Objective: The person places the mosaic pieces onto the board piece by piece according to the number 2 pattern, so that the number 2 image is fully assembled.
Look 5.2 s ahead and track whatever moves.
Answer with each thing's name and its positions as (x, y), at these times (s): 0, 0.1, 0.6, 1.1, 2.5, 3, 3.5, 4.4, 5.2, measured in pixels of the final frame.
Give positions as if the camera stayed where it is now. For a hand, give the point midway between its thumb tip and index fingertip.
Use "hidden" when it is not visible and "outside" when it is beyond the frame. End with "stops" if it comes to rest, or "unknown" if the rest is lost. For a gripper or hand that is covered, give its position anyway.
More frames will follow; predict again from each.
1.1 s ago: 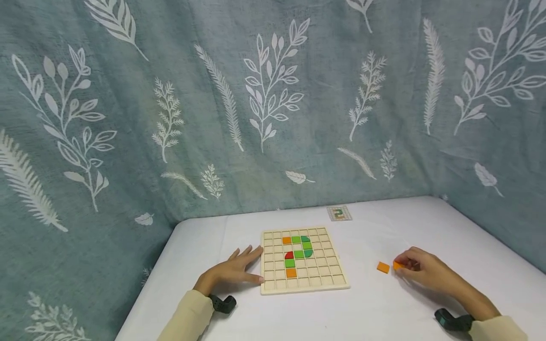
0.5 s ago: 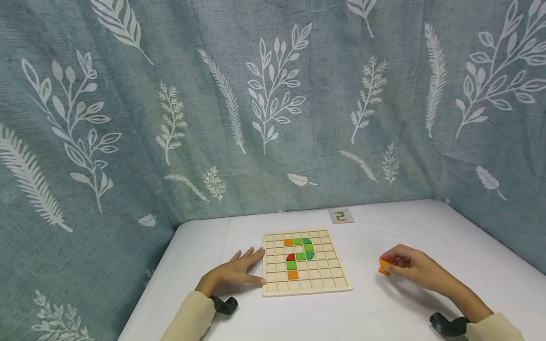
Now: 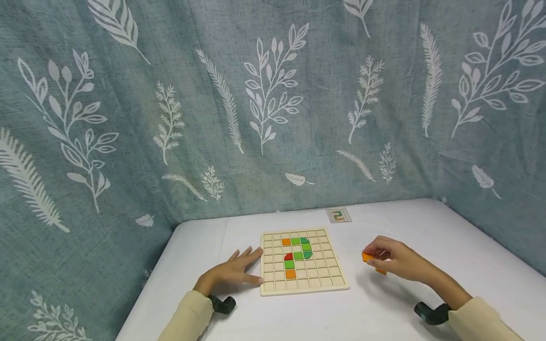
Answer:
orange square mosaic tile: (368, 258) (362, 256) (340, 254) (325, 255) (302, 265) (302, 269) stops
right hand: (368, 255) (363, 254) (343, 252) (327, 254) (304, 264) (304, 267) stops

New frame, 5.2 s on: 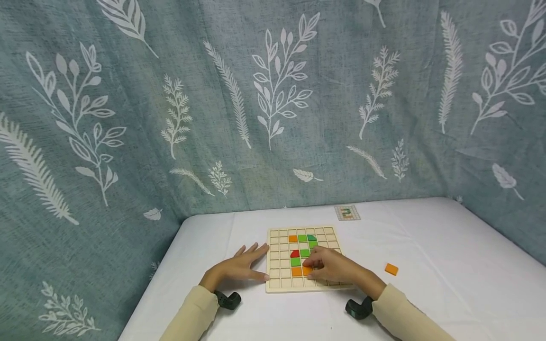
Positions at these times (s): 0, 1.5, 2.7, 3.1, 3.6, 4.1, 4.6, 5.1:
right hand: (309, 268) (360, 254) (390, 265) (390, 266) (391, 267) (390, 267) stops

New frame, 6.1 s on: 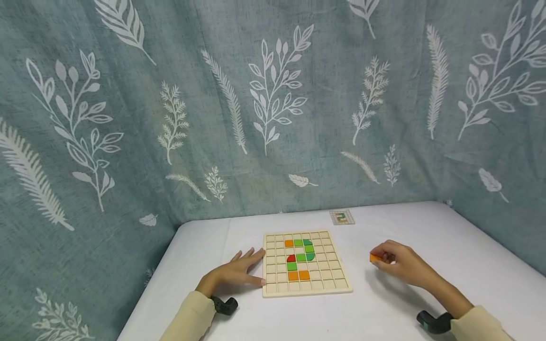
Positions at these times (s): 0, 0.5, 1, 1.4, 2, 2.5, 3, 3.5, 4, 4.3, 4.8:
orange square mosaic tile: (375, 259) (359, 257) (345, 257) (336, 260) (322, 262) (316, 266) (314, 270) stops
right hand: (374, 256) (359, 255) (346, 255) (337, 257) (323, 259) (318, 264) (315, 267) stops

